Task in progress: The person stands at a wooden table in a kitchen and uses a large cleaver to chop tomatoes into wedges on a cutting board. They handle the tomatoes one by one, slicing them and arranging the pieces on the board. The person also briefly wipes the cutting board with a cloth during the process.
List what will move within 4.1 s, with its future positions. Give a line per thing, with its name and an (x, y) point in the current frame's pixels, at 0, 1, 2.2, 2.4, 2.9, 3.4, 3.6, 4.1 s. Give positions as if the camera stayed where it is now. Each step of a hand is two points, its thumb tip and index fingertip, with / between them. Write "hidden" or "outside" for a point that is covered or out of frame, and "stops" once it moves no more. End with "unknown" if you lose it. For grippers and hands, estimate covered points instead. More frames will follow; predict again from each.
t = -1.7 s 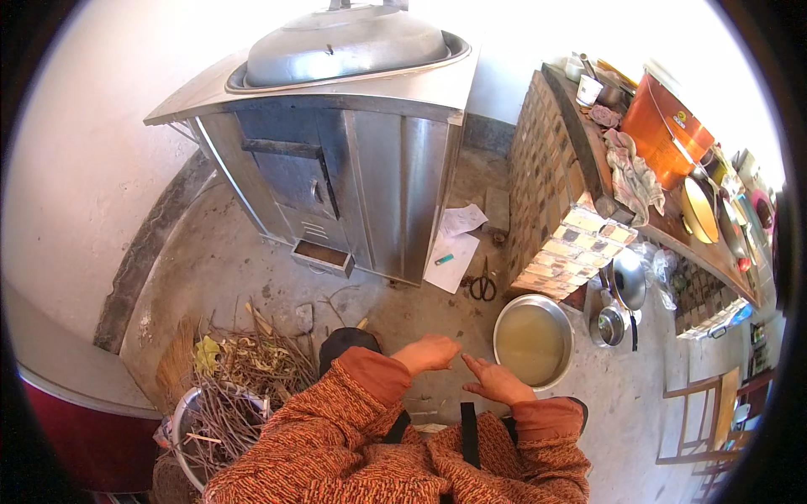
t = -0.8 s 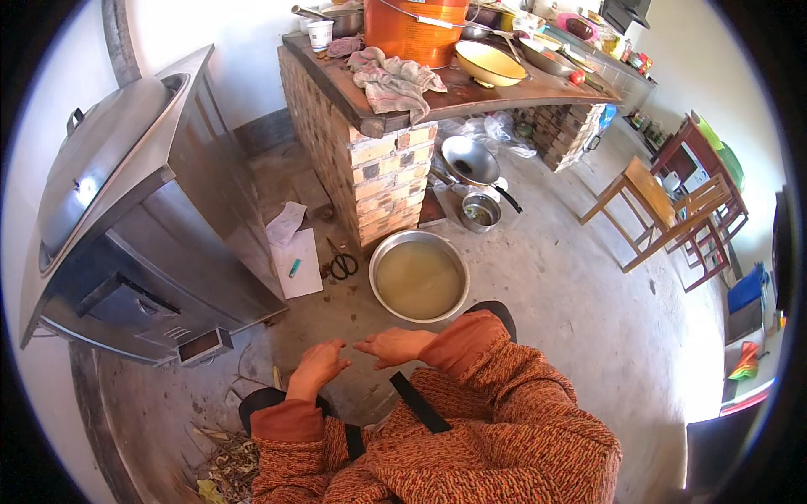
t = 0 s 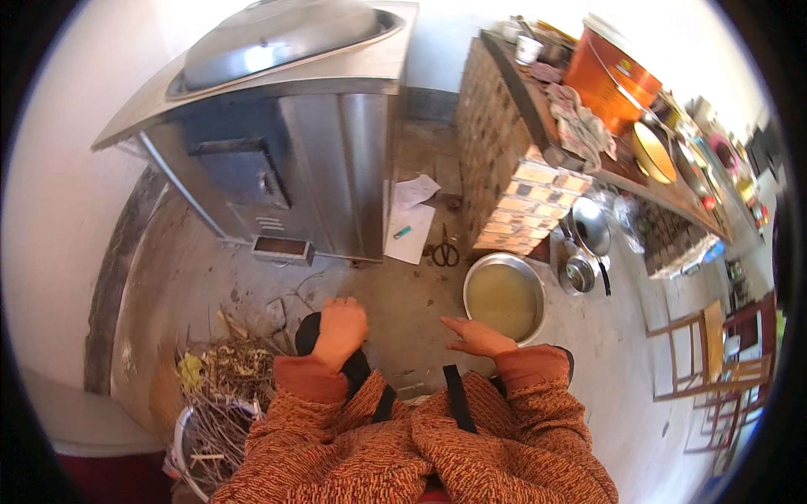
left hand: (368, 327)/(360, 314) (338, 362)/(338, 346) (337, 373)/(341, 357) (328, 373)/(327, 359) (565, 169)/(559, 144) (552, 165)/(543, 150) (544, 163)/(539, 154) (536, 163)/(532, 153)
right hand: (449, 346)/(441, 315) (558, 398)/(558, 385) (540, 435)/(529, 426) (531, 431)/(525, 419) (521, 446)/(526, 436) (597, 389)/(597, 384) (619, 368)/(616, 365) (641, 369)/(633, 369)

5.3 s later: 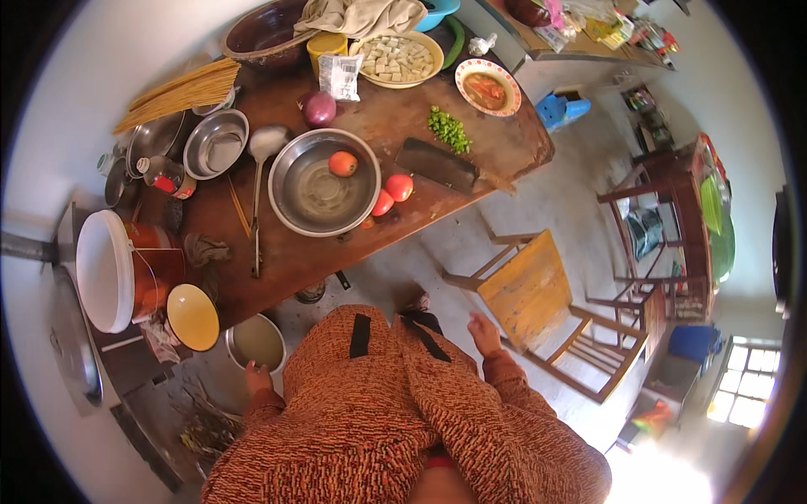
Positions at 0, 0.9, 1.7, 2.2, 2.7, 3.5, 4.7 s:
left hand: (264, 367)/(252, 361) (316, 271)/(299, 264) (320, 274)/(292, 276) (302, 288)/(278, 298) (295, 284)/(270, 291) (312, 286)/(286, 292) (305, 266)/(289, 265)
right hand: (469, 326)/(471, 314) (496, 217)/(500, 185) (504, 174)/(501, 151) (541, 174)/(552, 155) (549, 146)/(553, 151) (562, 145)/(558, 152) (550, 121)/(547, 128)

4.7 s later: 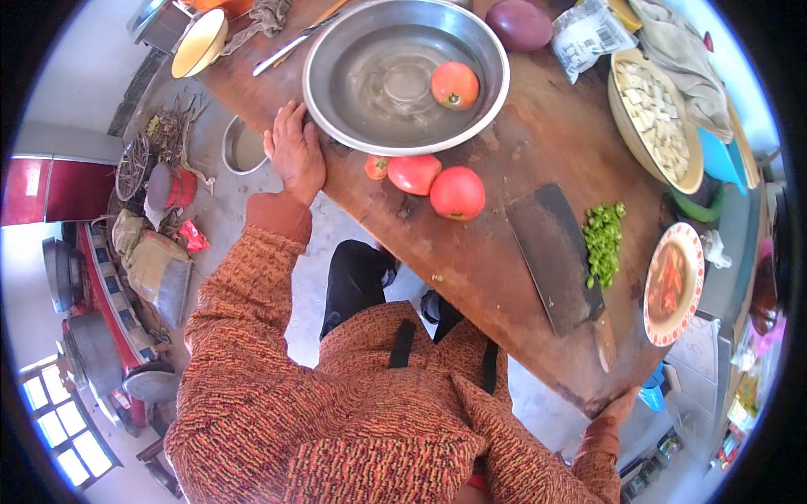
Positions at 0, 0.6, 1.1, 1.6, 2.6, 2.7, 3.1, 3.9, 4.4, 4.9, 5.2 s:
large cleaver with wooden handle: (561, 267) (561, 267) (561, 267) (546, 280) (613, 281) (623, 279) (654, 302) (570, 350) (561, 368) (551, 339) (536, 285)
red tomato: (414, 173) (414, 173) (414, 173) (414, 173) (385, 181) (397, 196) (495, 276) (521, 293) (520, 288) (516, 291) (512, 292)
wide steel basin: (405, 76) (409, 66) (413, 50) (398, 56) stops
left hand: (308, 125)/(302, 105) (334, 110)/(338, 118) (346, 77)/(345, 92) (368, 137)/(347, 118) (405, 180)/(370, 156) (419, 196)/(381, 170) (495, 278)/(496, 238) (519, 293)/(522, 273) (514, 291)/(520, 272) stops
right hand: (641, 387)/(630, 382) (636, 366)/(654, 355) (590, 321)/(613, 305) (562, 341)/(584, 322) (583, 350)/(563, 322) (592, 348)/(569, 317) (583, 368)/(611, 333) (559, 395)/(593, 357) (557, 404)/(589, 366) (550, 382)/(583, 339) (537, 340)/(566, 295)

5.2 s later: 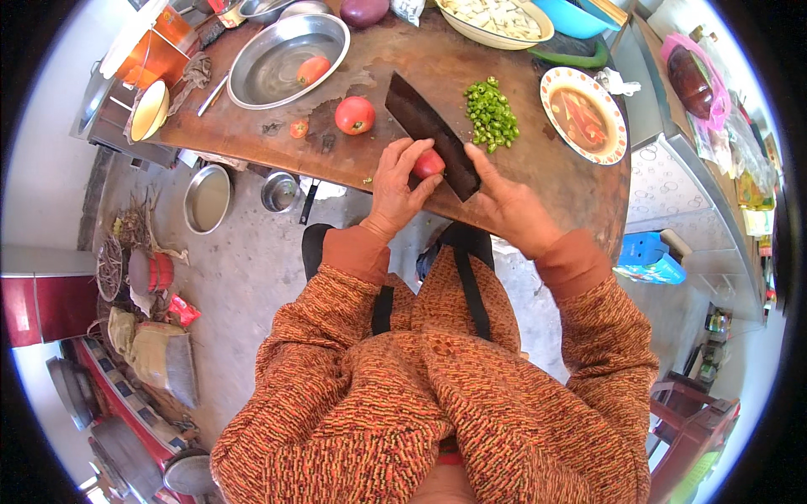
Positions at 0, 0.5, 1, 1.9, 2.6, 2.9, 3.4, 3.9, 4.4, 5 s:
large cleaver with wooden handle: (436, 141) (475, 124) (466, 153) (454, 164) (430, 147) (461, 131) (449, 158) (434, 153) (466, 123) (447, 161)
left hand: (437, 179)/(428, 152) (432, 185)/(417, 160) (436, 185)/(417, 160) (437, 186)/(419, 163) (431, 185)/(411, 162) (427, 189)/(409, 171) (435, 182)/(418, 171) (432, 179)/(417, 171) (415, 173)/(405, 164) (416, 172)/(405, 163)
right hand: (480, 200)/(473, 145) (521, 200)/(523, 139) (519, 234)/(514, 175) (507, 241)/(501, 184) (476, 213)/(465, 157) (503, 201)/(503, 143) (502, 232)/(495, 173) (481, 219)/(468, 162) (505, 192)/(513, 133) (496, 239)/(495, 179)

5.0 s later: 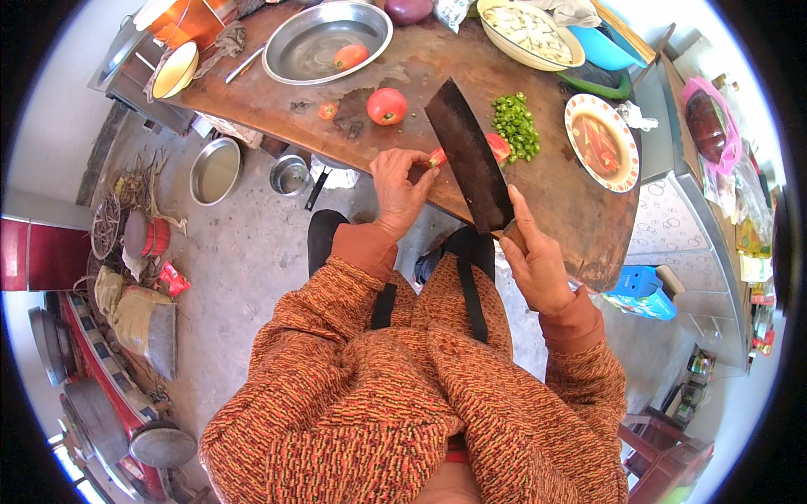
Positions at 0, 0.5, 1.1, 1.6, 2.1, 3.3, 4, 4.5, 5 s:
large cleaver with wooden handle: (472, 164) (466, 165) (459, 170) (455, 176) (446, 167) (484, 170) (466, 176) (508, 144) (473, 172)
red tomato: (438, 156) (435, 159) (430, 161) (425, 162) (484, 151) (441, 157) (434, 156) (447, 139) (438, 140)
left hand: (436, 171)/(427, 161) (433, 169)/(427, 162) (431, 169)/(424, 165) (427, 168)/(419, 166) (418, 172)/(415, 169) (436, 168)/(432, 156) (433, 168)/(427, 158) (439, 148)/(439, 128) (436, 147)/(433, 135)
right hand: (507, 246)/(515, 187) (506, 247)/(511, 189) (495, 246)/(501, 188) (485, 246)/(494, 185) (470, 235)/(484, 177) (513, 254)/(524, 198) (492, 249)/(503, 190) (521, 228)/(543, 174) (494, 246)/(507, 190)

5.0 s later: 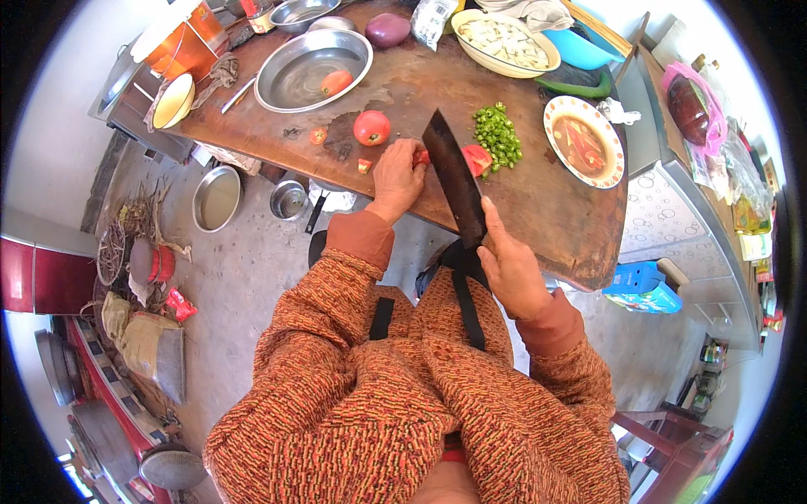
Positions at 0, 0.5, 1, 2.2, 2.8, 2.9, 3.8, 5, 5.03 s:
large cleaver with wooden handle: (456, 183) (501, 130) (509, 160) (486, 130) (505, 169) (492, 180) (449, 165) (474, 178) (467, 181)
red tomato: (422, 156) (438, 141) (447, 168) (445, 150) (462, 177) (456, 182) (473, 157) (409, 178) (412, 183)
left hand: (423, 163)/(419, 151) (437, 150)/(430, 131) (444, 180)/(442, 164) (439, 162)/(433, 148) (463, 190)/(456, 175) (455, 194)/(447, 181) (442, 195)/(437, 186) (417, 189)/(404, 164) (419, 192)/(406, 167)
right hand: (483, 253)/(489, 197) (511, 220)/(535, 167) (521, 248)/(542, 198) (522, 210)/(529, 152) (537, 257)/(545, 203) (532, 262)/(535, 208) (494, 228)/(484, 177) (512, 255)/(517, 198) (507, 255)/(511, 199)

